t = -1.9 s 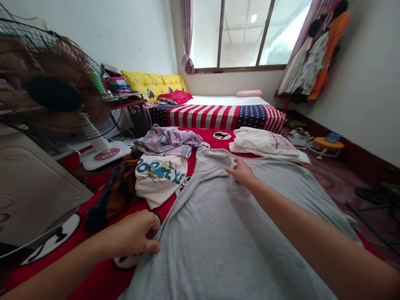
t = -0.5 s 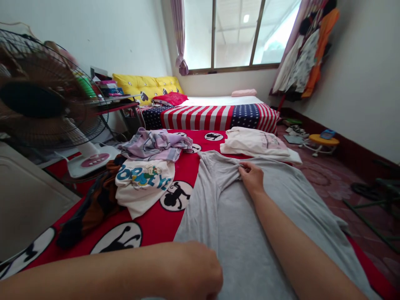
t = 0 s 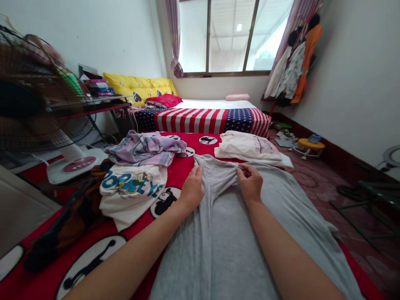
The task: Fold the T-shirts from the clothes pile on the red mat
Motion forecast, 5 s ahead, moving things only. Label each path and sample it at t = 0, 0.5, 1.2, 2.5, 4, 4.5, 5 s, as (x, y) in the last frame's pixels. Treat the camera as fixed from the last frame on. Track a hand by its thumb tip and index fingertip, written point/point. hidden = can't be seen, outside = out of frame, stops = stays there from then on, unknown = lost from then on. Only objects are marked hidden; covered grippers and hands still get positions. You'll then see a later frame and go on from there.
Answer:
grey T-shirt: (241, 229) (241, 223) (237, 208) (249, 220) (235, 237) (242, 236) (250, 229)
left hand: (199, 183)/(205, 165) (215, 192)/(211, 177) (216, 192)/(208, 175) unknown
right hand: (240, 168)/(239, 165) (251, 168)/(248, 161) (217, 157)/(218, 159) (241, 168)/(247, 173) (240, 227)/(230, 222) (213, 250)/(206, 252) (218, 251)/(212, 254)

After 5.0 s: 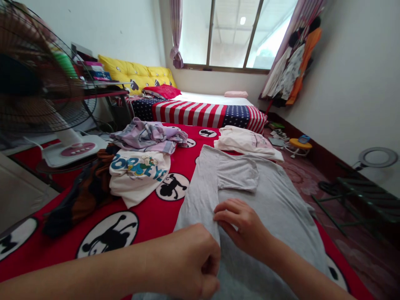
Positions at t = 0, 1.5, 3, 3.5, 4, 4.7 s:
grey T-shirt: (247, 204) (248, 218) (224, 214) (227, 203) (225, 201) (226, 198)
left hand: (210, 288)/(212, 290) (237, 180)/(235, 168) (229, 141)/(228, 142) (218, 158)/(212, 149) (216, 157)/(212, 147) (213, 158)/(218, 152)
right hand: (219, 222)/(214, 225) (301, 180)/(298, 178) unknown

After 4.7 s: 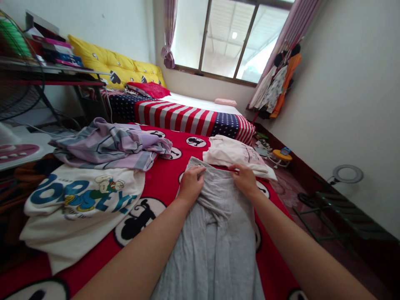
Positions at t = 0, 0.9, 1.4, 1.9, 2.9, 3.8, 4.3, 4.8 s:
grey T-shirt: (216, 229) (211, 231) (210, 250) (204, 288) outside outside (214, 283) (216, 279)
left hand: (202, 175)/(208, 169) (208, 178)/(209, 170) (214, 187)/(209, 173) (190, 236)/(194, 206) unknown
right hand: (233, 171)/(229, 169) (217, 168)/(215, 165) (231, 194)/(236, 181) outside/(257, 299) unknown

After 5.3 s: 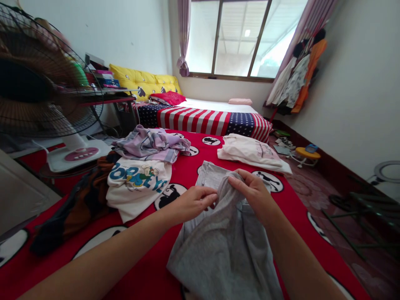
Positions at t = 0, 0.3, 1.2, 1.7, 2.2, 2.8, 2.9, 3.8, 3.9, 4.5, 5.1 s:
grey T-shirt: (225, 233) (226, 231) (227, 232) (223, 234) (227, 241) (227, 236) (227, 237) (240, 241) (240, 241) (240, 239) (237, 239)
left hand: (221, 197)/(223, 205) (234, 206)/(235, 192) (227, 206)/(228, 198) (176, 253)/(178, 221) (254, 225)/(260, 198) (234, 225)/(236, 203) (230, 227)/(229, 208) (254, 217)/(245, 217) (253, 214)/(245, 214) (257, 212)/(257, 202) (245, 175)/(240, 174)
right hand: (228, 177)/(229, 181) (232, 192)/(224, 167) (230, 189)/(232, 188) (225, 178)/(225, 171) (260, 212)/(268, 218) (253, 224)/(250, 222) (248, 230)/(246, 223) (270, 212)/(258, 198) (271, 208)/(261, 198) (266, 201)/(262, 203) (265, 209)/(257, 212)

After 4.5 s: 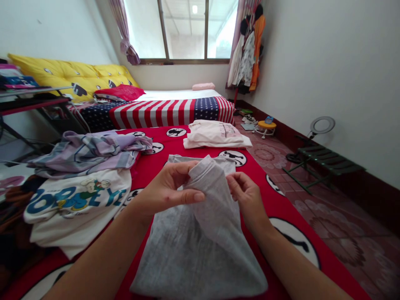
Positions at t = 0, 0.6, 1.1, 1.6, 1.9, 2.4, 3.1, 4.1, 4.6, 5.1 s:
grey T-shirt: (200, 227) (199, 227) (201, 221) (203, 219) (202, 221) (199, 206) (203, 202) (197, 197) (196, 216) (196, 215)
left hand: (206, 196)/(208, 185) (196, 161)/(195, 160) (181, 187)/(167, 189) (181, 178)/(174, 180) (177, 172)/(183, 170) (175, 162)/(179, 156) (181, 170)/(182, 158) (156, 232)/(163, 243) (219, 217)/(229, 204) (235, 255)/(240, 213)
right hand: (225, 179)/(224, 181) (224, 187)/(219, 192) (228, 184)/(234, 165) (229, 181)/(235, 168) (231, 178)/(231, 171) (227, 161)/(225, 154) (227, 160)/(227, 150) (240, 230)/(234, 232) (239, 182)/(243, 189) (238, 168)/(237, 167)

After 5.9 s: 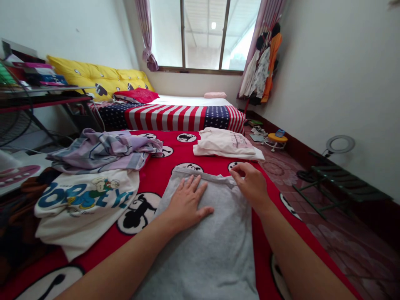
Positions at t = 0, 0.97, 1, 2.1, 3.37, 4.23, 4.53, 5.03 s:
grey T-shirt: (206, 232) (205, 234) (205, 234) (201, 236) (179, 199) (222, 206) (217, 204) (218, 204)
left hand: (212, 209)/(207, 184) (201, 196)/(198, 179) (201, 197)/(199, 180) (192, 189)/(193, 173) (96, 159)/(114, 151) (196, 213)/(202, 212) (185, 236)/(193, 235) (188, 227)/(189, 234)
right hand: (233, 172)/(233, 173) (244, 187)/(247, 190) (246, 187)/(249, 190) (221, 188)/(220, 186) (231, 201)/(221, 207) unknown

